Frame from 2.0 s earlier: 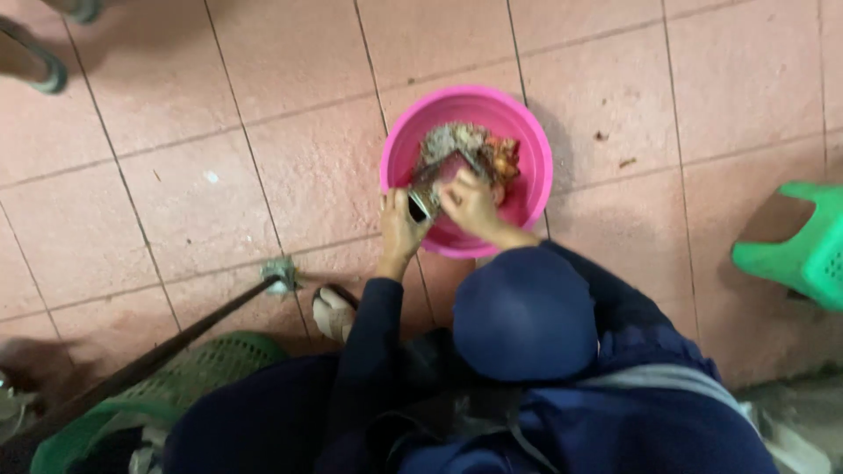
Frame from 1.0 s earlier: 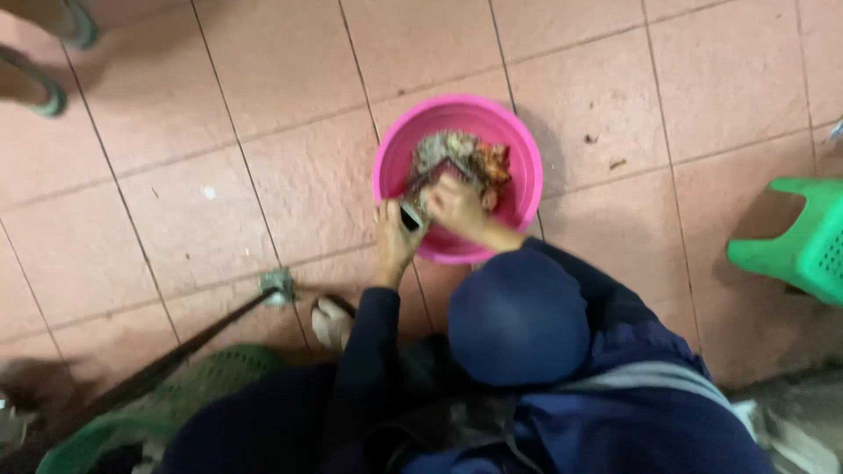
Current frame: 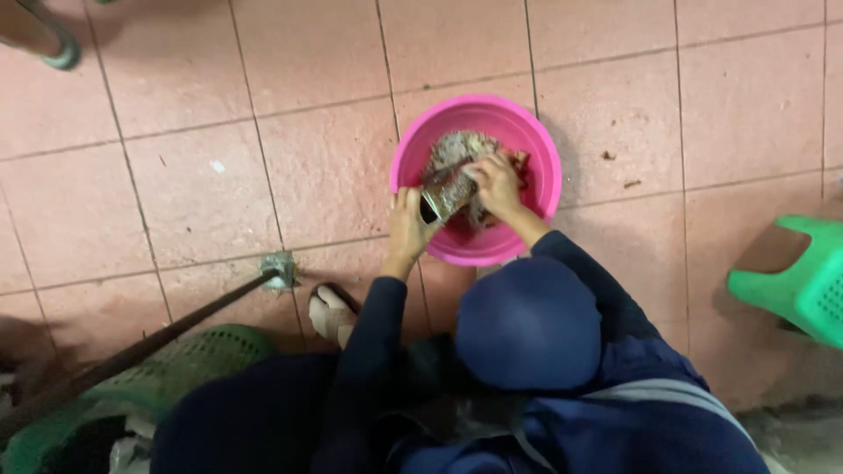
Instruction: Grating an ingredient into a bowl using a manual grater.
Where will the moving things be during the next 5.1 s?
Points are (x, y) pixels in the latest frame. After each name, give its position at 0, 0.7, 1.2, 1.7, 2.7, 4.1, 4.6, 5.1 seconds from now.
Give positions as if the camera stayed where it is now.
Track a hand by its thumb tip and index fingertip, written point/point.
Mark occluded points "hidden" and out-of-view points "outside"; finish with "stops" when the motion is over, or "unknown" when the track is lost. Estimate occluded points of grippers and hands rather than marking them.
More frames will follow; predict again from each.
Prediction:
small pale piece of root ingredient: (469, 170) (454, 186) (467, 171) (454, 182) (448, 195) (453, 189) (448, 203) (488, 174)
right hand: (467, 171)/(466, 169) (453, 178)/(456, 183) (464, 172)/(468, 172) (460, 178)/(461, 181) (445, 192)/(451, 198) (461, 184)/(465, 193) (444, 199)/(445, 203) (493, 184)/(496, 169)

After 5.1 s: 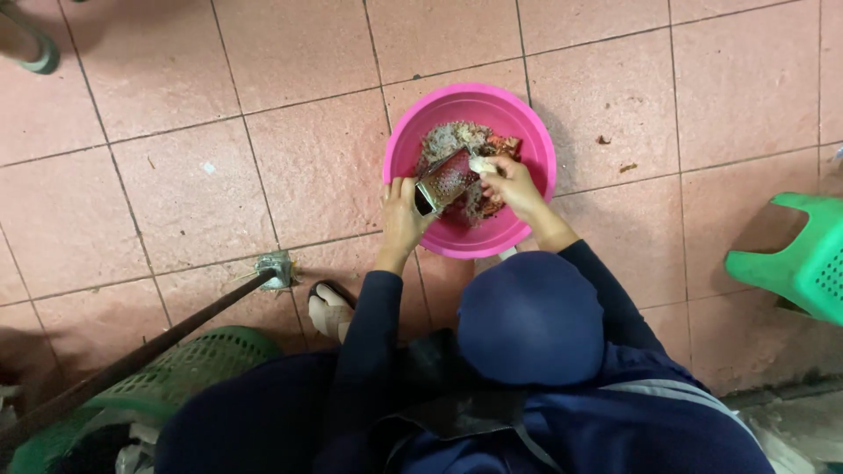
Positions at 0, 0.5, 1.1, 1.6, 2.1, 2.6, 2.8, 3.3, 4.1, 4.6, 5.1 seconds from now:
small pale piece of root ingredient: (479, 165) (468, 167) (473, 157) (444, 188) (461, 174) (484, 163) (470, 166) (464, 170) (483, 164) (461, 163) (437, 194)
right hand: (484, 174)/(487, 159) (469, 169)/(471, 168) (475, 160)/(482, 161) (445, 184)/(447, 189) (466, 170)/(467, 174) (482, 164)/(481, 155) (469, 178)/(476, 161) (479, 188)/(462, 167) (483, 178)/(478, 159) (464, 164)/(466, 165) (439, 194)/(438, 199)

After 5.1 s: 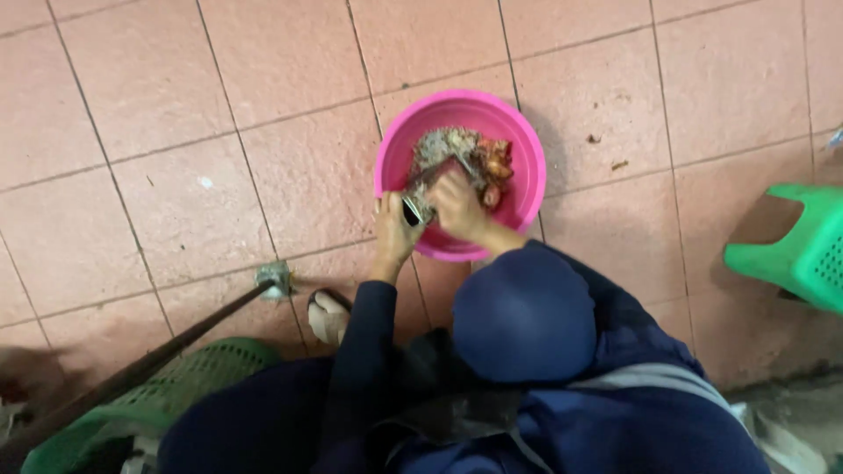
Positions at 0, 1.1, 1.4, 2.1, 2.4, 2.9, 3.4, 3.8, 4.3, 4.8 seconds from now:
small pale piece of root ingredient: (429, 196) (461, 162) (461, 166) (448, 172) (439, 181) (462, 162) (441, 181) (444, 196) (461, 173) (460, 173)
right hand: (431, 196)/(430, 201) (453, 164)/(458, 165) (463, 164)/(467, 161) (447, 175)/(452, 178) (443, 179)/(447, 184) (459, 167)/(464, 154) (448, 179)/(448, 185) (449, 192)/(452, 200) (464, 173)/(466, 175) (444, 180)/(449, 193)

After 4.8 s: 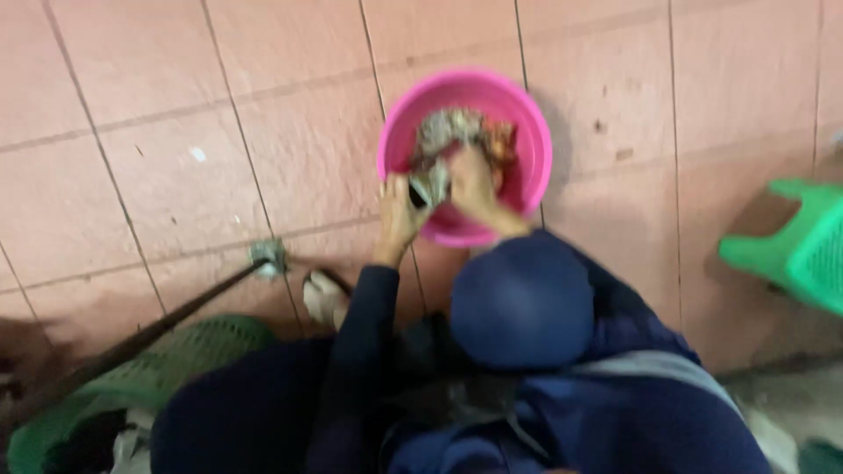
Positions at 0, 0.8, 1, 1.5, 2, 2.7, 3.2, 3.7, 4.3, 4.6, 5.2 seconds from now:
small pale piece of root ingredient: (466, 160) (464, 160) (474, 155) (436, 169) (440, 183) (442, 176) (448, 160) (456, 162) (445, 169) (438, 186) (444, 172)
right hand: (450, 166)/(455, 179) (483, 188)/(463, 158) (487, 188)/(478, 165) (435, 172)/(434, 169) (438, 179)/(439, 177) (447, 166)/(450, 173) (447, 158)/(451, 163) (460, 161)/(461, 162) (451, 164)/(456, 170) (446, 172)/(451, 178) (452, 168)/(457, 175)

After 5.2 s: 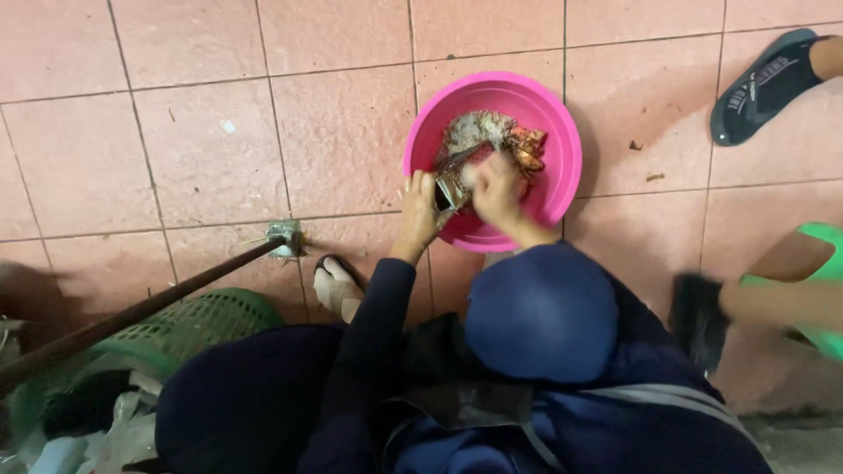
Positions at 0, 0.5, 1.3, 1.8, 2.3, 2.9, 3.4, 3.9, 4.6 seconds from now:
small pale piece of root ingredient: (469, 174) (498, 157) (487, 162) (460, 181) (490, 159) (486, 162) (465, 178) (490, 159) (463, 184)
left hand: (452, 211)/(438, 177) (451, 216)/(435, 183) (451, 214)/(436, 183) (451, 210)/(432, 180) (451, 216)/(441, 184) (466, 207)/(444, 159) (458, 206)/(435, 168) stops
right hand: (478, 171)/(482, 179) (498, 162)/(499, 151) (494, 159)/(491, 156) (460, 177)/(461, 182) (494, 160)/(496, 159) (487, 165)/(485, 161) (470, 173)/(472, 179) (497, 158)/(503, 148) (468, 177)/(464, 183)

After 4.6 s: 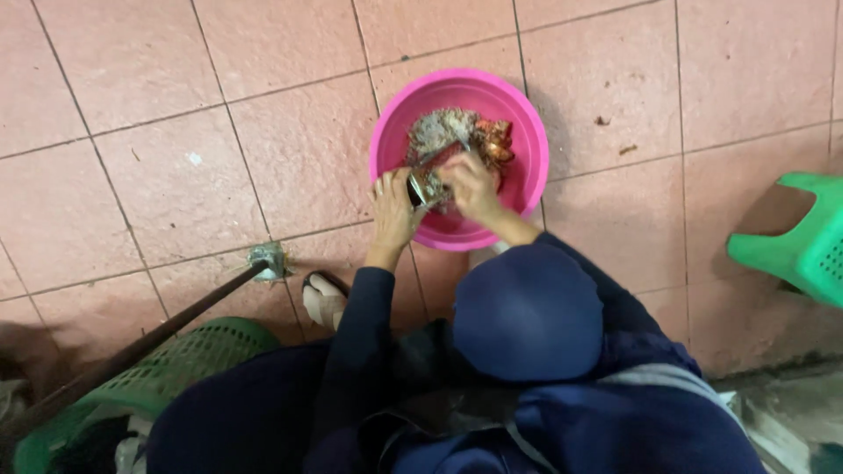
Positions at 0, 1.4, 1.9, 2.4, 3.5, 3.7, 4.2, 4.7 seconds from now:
small pale piece of root ingredient: (439, 176) (449, 153) (437, 167) (459, 148) (467, 148) (445, 172) (473, 158) (443, 174)
right hand: (443, 169)/(440, 175) (453, 154)/(453, 158) (441, 164)/(438, 172) (458, 150)/(463, 149) (471, 153)/(474, 146) (444, 169)/(444, 169) (473, 158)/(477, 158) (448, 164)/(450, 177)

